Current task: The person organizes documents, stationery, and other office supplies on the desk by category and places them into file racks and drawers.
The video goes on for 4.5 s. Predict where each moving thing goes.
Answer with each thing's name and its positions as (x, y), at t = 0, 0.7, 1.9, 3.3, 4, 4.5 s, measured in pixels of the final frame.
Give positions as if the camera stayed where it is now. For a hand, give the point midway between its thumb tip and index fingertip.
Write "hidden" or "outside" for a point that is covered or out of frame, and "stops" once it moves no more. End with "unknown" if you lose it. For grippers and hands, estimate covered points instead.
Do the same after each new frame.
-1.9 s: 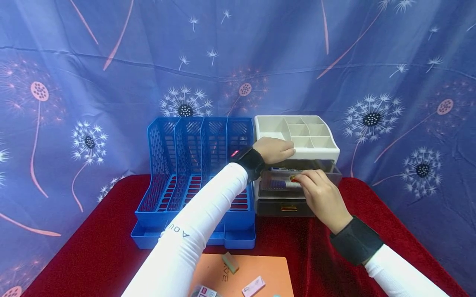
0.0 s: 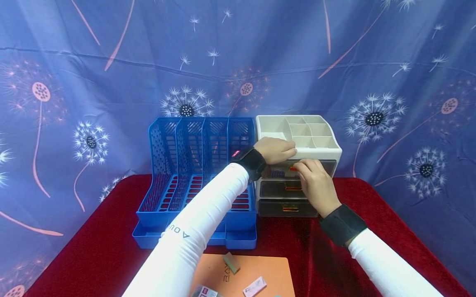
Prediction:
right hand: (304, 171) (304, 170) (297, 191) (298, 191) (299, 198) (300, 205)

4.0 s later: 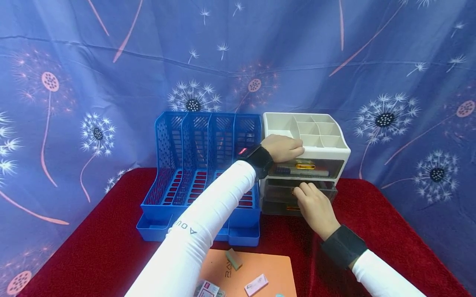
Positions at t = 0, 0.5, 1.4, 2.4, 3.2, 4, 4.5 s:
translucent drawer with gold handle: (300, 191) (301, 195) (303, 200) (307, 210) stops
right hand: (305, 198) (305, 205) (308, 215) (315, 232) (304, 243) outside outside

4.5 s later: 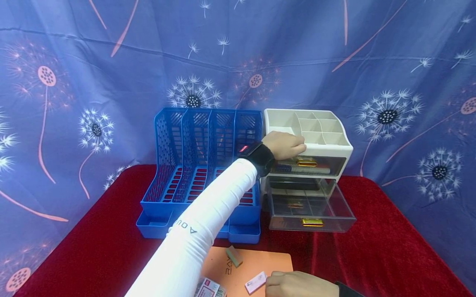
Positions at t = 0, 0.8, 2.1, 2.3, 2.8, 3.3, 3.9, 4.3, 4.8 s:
light blue eraser: hidden (278, 286) (303, 207) (309, 200) (310, 199) (306, 204) (304, 208) stops
right hand: outside outside (305, 213) (310, 205) (313, 203) (311, 209) (308, 212) stops

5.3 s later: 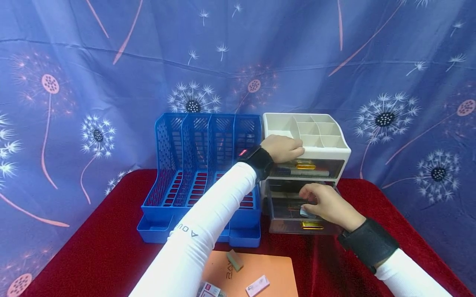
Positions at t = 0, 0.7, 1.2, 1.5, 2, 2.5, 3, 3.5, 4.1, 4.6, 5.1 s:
pink eraser: (257, 286) (257, 286) (257, 286) (257, 286) (257, 287) (258, 287) (259, 283) (269, 254) (288, 210) (302, 200) (308, 199)
right hand: (307, 205) (284, 223) (265, 275) (264, 278) (265, 285) (267, 289) (267, 286) (280, 261) (301, 217) (314, 207) (320, 204)

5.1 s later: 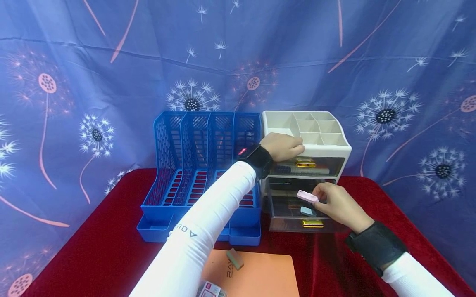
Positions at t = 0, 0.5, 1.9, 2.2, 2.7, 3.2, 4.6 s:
right hand: (320, 202) (320, 203) (320, 207) (320, 208) (319, 209) (313, 199) (237, 264)

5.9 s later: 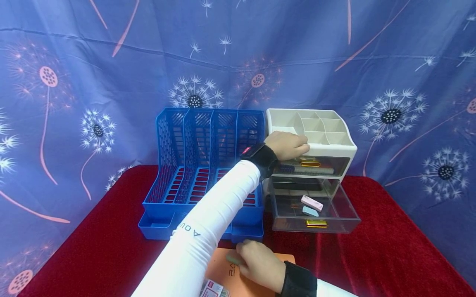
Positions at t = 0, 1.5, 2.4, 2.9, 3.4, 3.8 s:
green and tan eraser: (234, 259) (297, 229) (293, 201) (289, 200) (286, 206) (286, 208)
right hand: (240, 266) (308, 239) (306, 207) (299, 205) (297, 209) (297, 212)

